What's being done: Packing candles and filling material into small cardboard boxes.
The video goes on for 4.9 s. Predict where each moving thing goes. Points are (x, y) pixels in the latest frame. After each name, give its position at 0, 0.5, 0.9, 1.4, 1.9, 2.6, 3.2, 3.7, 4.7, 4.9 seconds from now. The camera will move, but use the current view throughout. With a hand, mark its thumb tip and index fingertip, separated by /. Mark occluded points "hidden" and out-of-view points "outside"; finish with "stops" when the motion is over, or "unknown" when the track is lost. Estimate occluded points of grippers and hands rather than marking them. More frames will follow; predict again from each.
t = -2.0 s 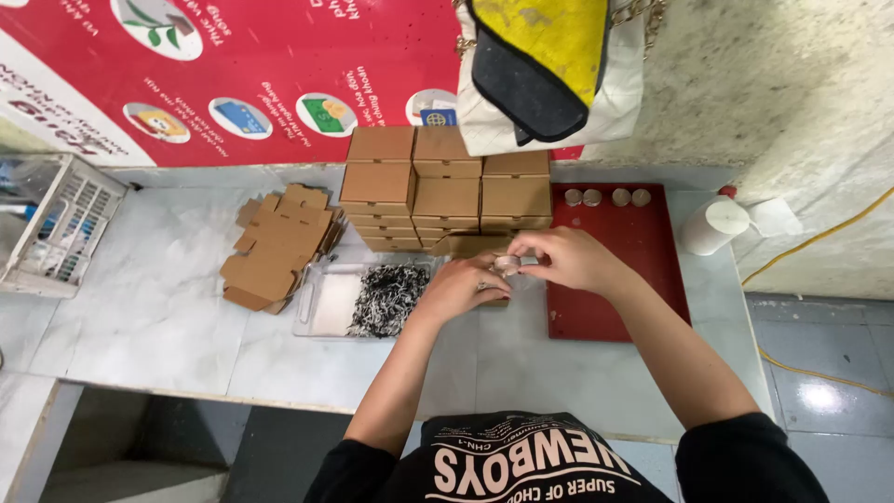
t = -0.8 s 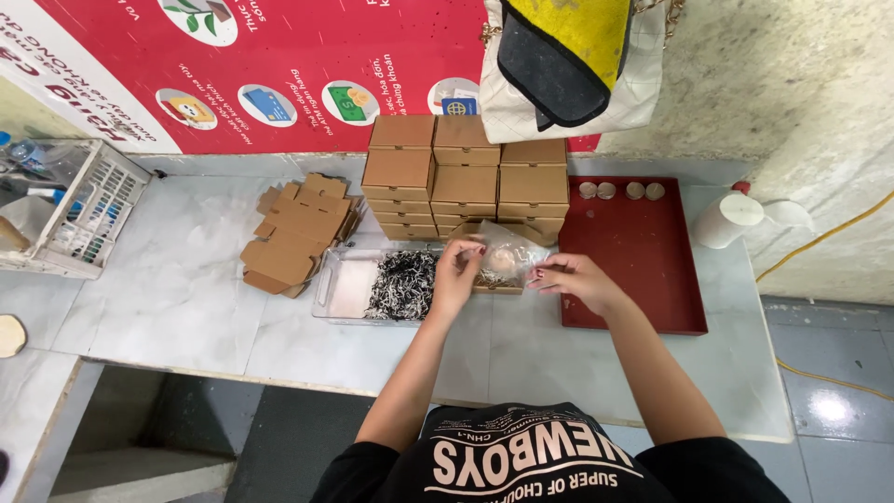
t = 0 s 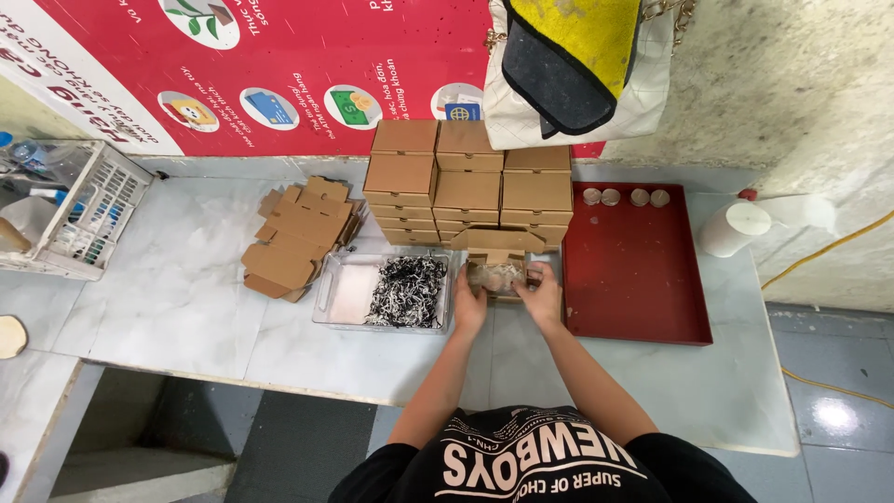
small brown cardboard box: (497, 274) (499, 277) (484, 288) (466, 288) (479, 269) (477, 268) (474, 259) (465, 169) (457, 161) (458, 163)
left hand: (481, 288)/(462, 263) (477, 285)/(469, 270) (503, 323)/(455, 251) (486, 320)/(449, 250) (484, 302)/(431, 241) (477, 293)/(440, 241) (455, 273)/(438, 235) (421, 204)/(410, 175) (336, 235)/(325, 232) (333, 231)/(327, 233)
right hand: (515, 281)/(528, 266) (531, 294)/(538, 262) (545, 266)/(536, 245) (534, 248)/(521, 251) (554, 257)/(541, 238) (527, 274)/(531, 241) (498, 293)/(504, 256) (479, 202)/(491, 173) (478, 195)/(488, 165) (478, 199)/(486, 167)

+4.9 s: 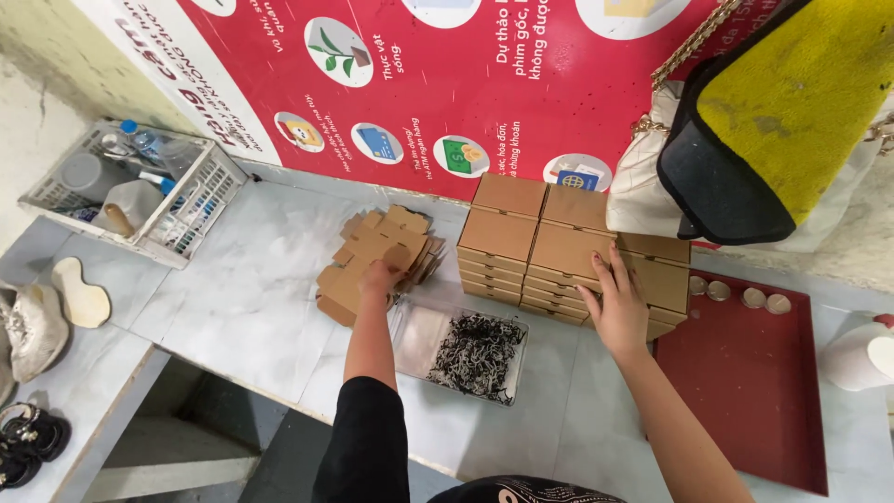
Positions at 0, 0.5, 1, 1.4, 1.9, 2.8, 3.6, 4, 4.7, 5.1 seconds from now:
foldable brown cardboard box: (369, 260) (393, 219) (591, 374) (589, 367) (620, 373) (634, 385) (640, 367) (639, 370) (628, 388) (608, 374)
left hand: (406, 273)/(399, 272) (382, 235)/(378, 233) (513, 369)/(527, 360) (535, 361)/(535, 333) (571, 431)/(570, 337) (580, 463)/(578, 336) (587, 389)/(585, 329) (592, 375)/(591, 335) (583, 360)/(583, 373) (571, 356)/(565, 347)
right hand: (579, 287)/(596, 257) (598, 298)/(616, 260) (702, 370)/(618, 346) (617, 396)/(611, 374) (645, 392)/(651, 352) (666, 417)/(666, 353) (662, 411)/(687, 358) (650, 403)/(677, 360) (667, 383)/(653, 372) (634, 371)/(636, 360)

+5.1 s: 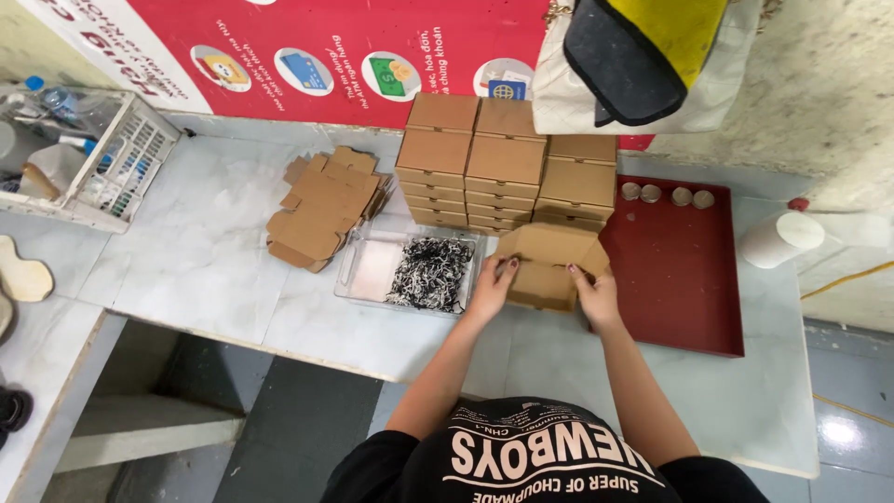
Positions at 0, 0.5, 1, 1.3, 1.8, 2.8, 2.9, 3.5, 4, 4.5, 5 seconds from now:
bunch of black paper shreds: hidden hidden hidden (443, 255) (467, 233) (560, 270) (558, 269) (523, 280) stops
pile of black and white shredded paper: (432, 272) (421, 267) (402, 273) (414, 283) (434, 270) (437, 273) (438, 273) (427, 274) (413, 280) (416, 284) (431, 277)
left hand: (514, 263)/(509, 258) (450, 293)/(441, 282) (447, 292)/(441, 289) (440, 272)/(429, 249) (431, 270)/(419, 261) (444, 266)/(443, 261) (444, 267)/(443, 261) (416, 273)/(409, 258) (421, 299)/(405, 267) (423, 277)/(412, 254) (417, 280)/(412, 265)
right hand: (569, 267)/(572, 259) (543, 261)/(560, 240) (434, 262)/(435, 256) (442, 259)/(441, 252) (475, 229)/(473, 231) (570, 286)/(572, 275) (565, 284)/(562, 269) (514, 283)/(509, 271) (435, 267)/(426, 254) (426, 268)/(430, 262) (468, 244)/(463, 247)

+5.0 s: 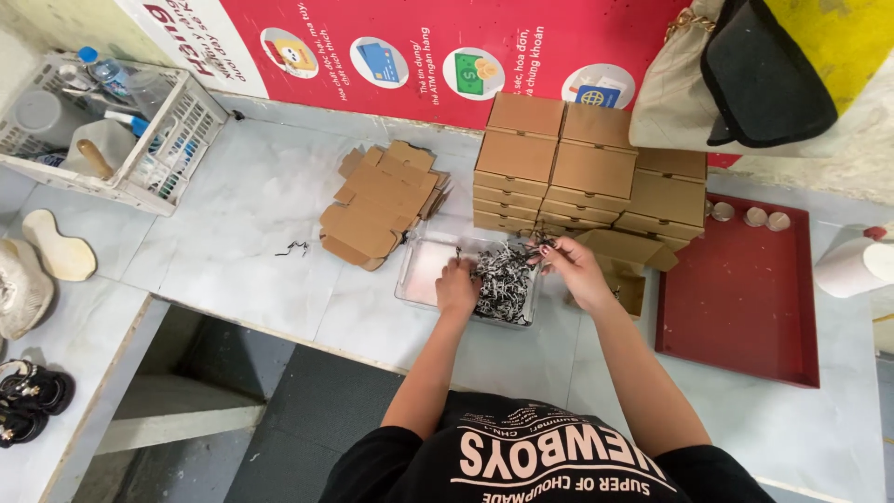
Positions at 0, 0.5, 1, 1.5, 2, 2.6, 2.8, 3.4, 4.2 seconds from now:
bunch of black paper shreds: (595, 291) (595, 291) (600, 292) (613, 292) (613, 292) (613, 292) (613, 292) (576, 286) (591, 283)
pile of black and white shredded paper: (503, 281) (499, 278) (500, 281) (497, 281) (494, 281) (487, 280) stops
black paper strand: (292, 249) (292, 249) (292, 249) (292, 249) (292, 249) (292, 249) (292, 249) (292, 249) (341, 236)
left hand: (479, 281)/(473, 265) (499, 278)/(494, 269) (487, 271)/(486, 246) (494, 286)/(491, 265) (515, 282)/(514, 251) (505, 276)/(503, 266) (506, 278)/(505, 265) (340, 253)/(313, 242) (350, 238)/(347, 237)
right hand: (546, 248)/(539, 251) (616, 260)/(612, 260) (603, 291)/(613, 281) (529, 269)/(527, 258) (547, 265)/(549, 264) (612, 269)/(622, 273) (635, 299)/(637, 291) (580, 284)/(573, 269) (522, 291)/(526, 272)

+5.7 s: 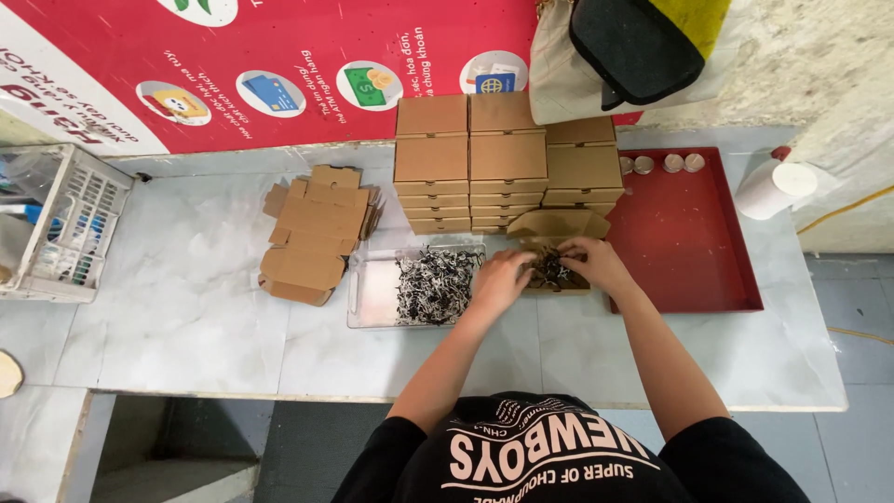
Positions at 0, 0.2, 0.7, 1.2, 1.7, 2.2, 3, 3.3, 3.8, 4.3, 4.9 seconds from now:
bunch of black paper shreds: (550, 268) (555, 269) (564, 267) (556, 265) (547, 269) (544, 266) (571, 259) (569, 268) (569, 271) (547, 280) (547, 280)
white paper strand: hidden hidden hidden hidden (540, 258) (532, 256) (589, 236) (594, 244) (571, 227) (439, 281) hidden
left hand: (529, 271)/(533, 261) (548, 272)/(550, 256) (561, 271)/(554, 266) (549, 263)/(544, 259) (516, 260)/(518, 252) (520, 260)/(522, 253) (551, 275)/(554, 260) (572, 268)/(575, 258) (563, 287)/(565, 256) (430, 286)/(434, 279) (441, 312)/(432, 284)
right hand: (562, 259)/(561, 248) (566, 264)/(564, 257) (568, 261)/(572, 255) (566, 256)/(566, 252) (576, 264)/(572, 256) (545, 272)/(543, 244) (611, 248)/(611, 248) (613, 240)/(612, 246) (596, 227)/(599, 231) (452, 288)/(447, 282) (463, 302)/(448, 279)

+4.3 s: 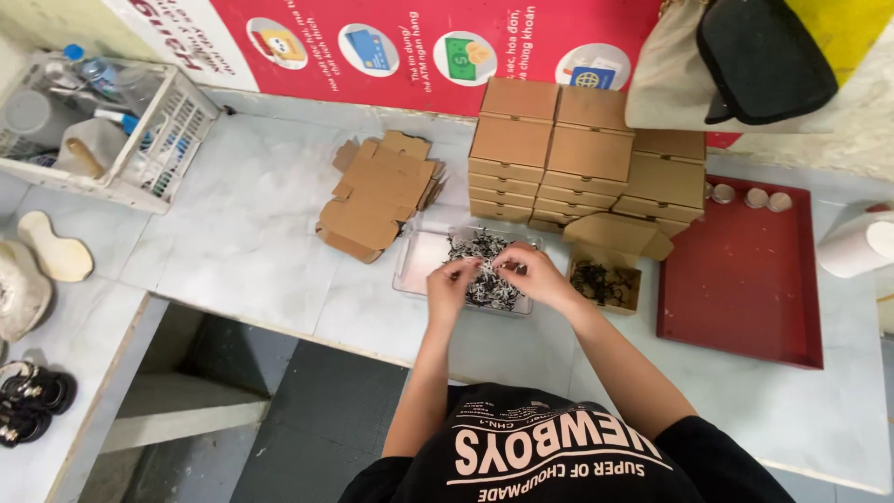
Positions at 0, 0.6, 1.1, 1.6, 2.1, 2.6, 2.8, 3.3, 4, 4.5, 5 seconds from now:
left hand: (476, 267)/(481, 261) (479, 296)/(476, 266) (471, 296)/(466, 252) (482, 286)/(478, 252) (468, 268)/(471, 250) (493, 290)/(482, 252) (487, 284)/(483, 260) (480, 272)/(482, 257) (481, 286)/(477, 255) (465, 277)/(473, 251) (483, 287)/(484, 262)
right hand: (499, 273)/(495, 266) (502, 291)/(493, 265) (503, 271)/(497, 265) (494, 292)/(487, 262) (487, 279)/(489, 264) (499, 266)/(500, 261) (506, 261)/(505, 254) (495, 289)/(494, 260) (513, 304)/(497, 269) (495, 289)/(495, 275) (509, 270)/(510, 263)

